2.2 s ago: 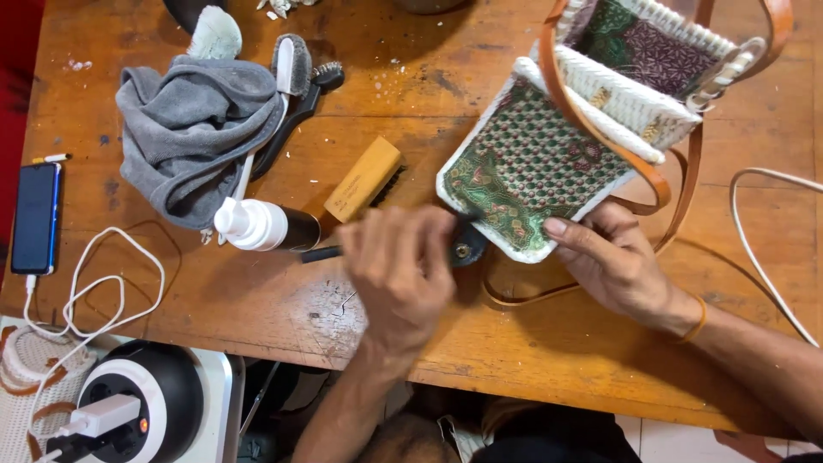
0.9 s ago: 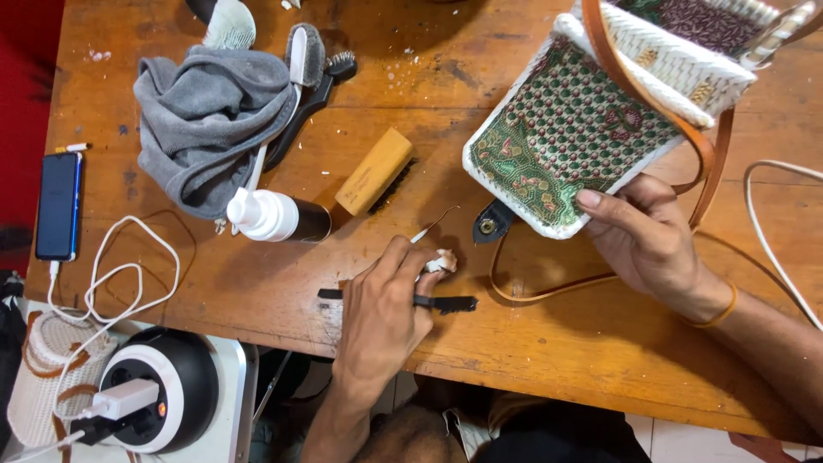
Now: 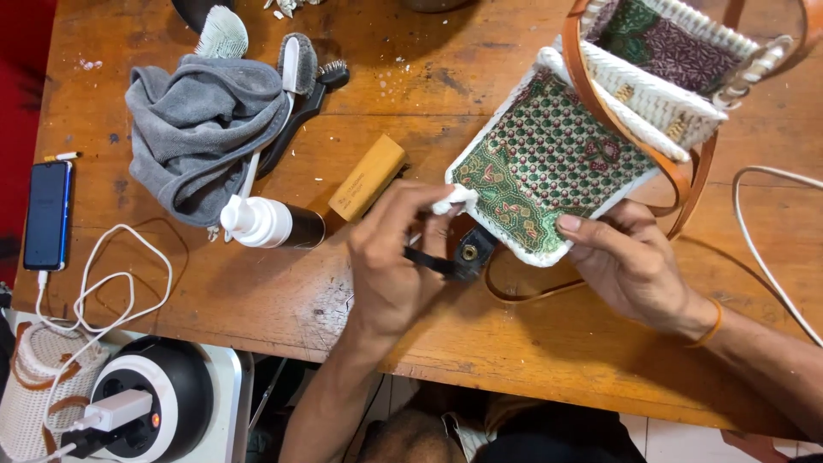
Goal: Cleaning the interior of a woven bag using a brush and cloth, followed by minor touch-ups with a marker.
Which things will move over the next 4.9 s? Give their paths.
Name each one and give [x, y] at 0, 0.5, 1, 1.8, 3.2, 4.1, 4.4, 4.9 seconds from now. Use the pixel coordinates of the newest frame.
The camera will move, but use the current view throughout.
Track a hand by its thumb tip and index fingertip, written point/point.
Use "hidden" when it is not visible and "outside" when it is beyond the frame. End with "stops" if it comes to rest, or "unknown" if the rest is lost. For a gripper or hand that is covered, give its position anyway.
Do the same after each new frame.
white woven bag with patterned lining and brown strap: [604, 113] [612, 110] [606, 112] [603, 111] [590, 107] [584, 117] [586, 113] [588, 111]
thin black brush: [414, 255] [417, 255] [430, 266] [438, 277] [414, 306] [452, 287] [429, 267] [459, 285]
small crumpled white cloth: [455, 201] [470, 207] [485, 221] [493, 231] [468, 251] [492, 251] [456, 235] [501, 251]
left hand: [437, 211]/[448, 195] [456, 224]/[463, 200] [474, 236]/[482, 216] [492, 238]/[505, 228] [457, 259]/[464, 243] [488, 251]/[489, 244] [467, 234]/[468, 225] [501, 255]/[507, 245]
right hand: [569, 224]/[567, 216] [575, 224]/[613, 246] [570, 226]/[587, 232] [567, 216]/[564, 194] [568, 208]/[554, 183] [570, 201]/[542, 195] [573, 199]/[547, 188] [582, 197]/[557, 195]

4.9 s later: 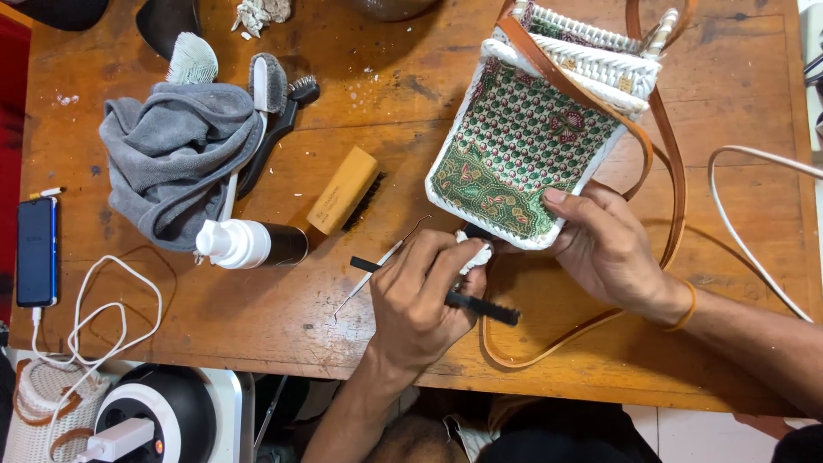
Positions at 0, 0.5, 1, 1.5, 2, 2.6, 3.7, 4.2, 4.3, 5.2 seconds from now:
white woven bag with patterned lining and brown strap: [547, 109] [549, 110] [551, 110] [556, 102] [549, 117] [541, 128] [539, 134] [542, 131] [540, 128] [527, 131]
thin black brush: [435, 291] [425, 291] [424, 290] [429, 307] [432, 296] [428, 295] [399, 286] [401, 290] [398, 290] [410, 290]
small crumpled white cloth: [473, 253] [457, 263] [459, 246] [467, 274] [472, 256] [460, 270] [414, 264] [430, 280] [420, 278] [431, 280]
left hand: [473, 258]/[478, 247] [460, 261]/[458, 262] [461, 254]/[466, 240] [475, 280]/[469, 273] [472, 259]/[473, 246] [473, 262]/[469, 253] [433, 254]/[432, 252] [449, 262]/[445, 263] [443, 257]/[439, 266] [458, 250]/[455, 265]
right hand: [550, 194]/[526, 194] [551, 190]/[523, 189] [546, 191]/[516, 195] [565, 180]/[529, 173] [555, 193]/[537, 196] [551, 207]/[536, 217] [544, 207]/[528, 218] [552, 205]/[530, 201] [543, 207]/[519, 198] [537, 220]/[506, 204]

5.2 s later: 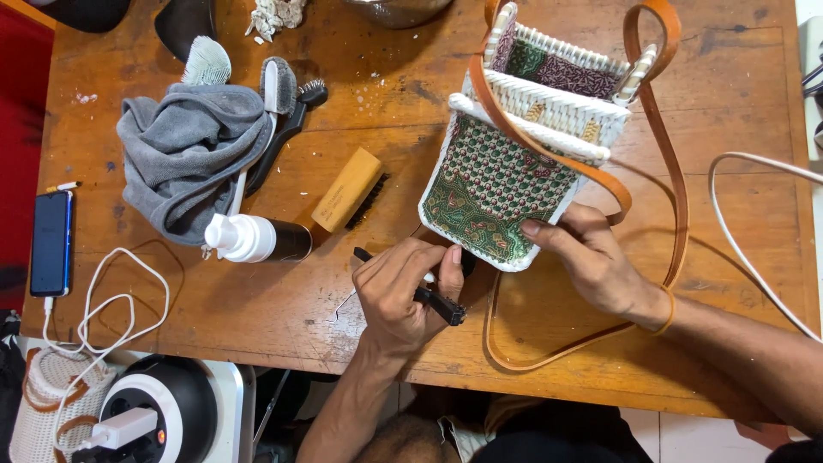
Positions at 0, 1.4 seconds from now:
left hand: [457, 248]/[454, 263] [426, 243]/[437, 233]
right hand: [535, 222]/[506, 206] [524, 224]/[502, 225]

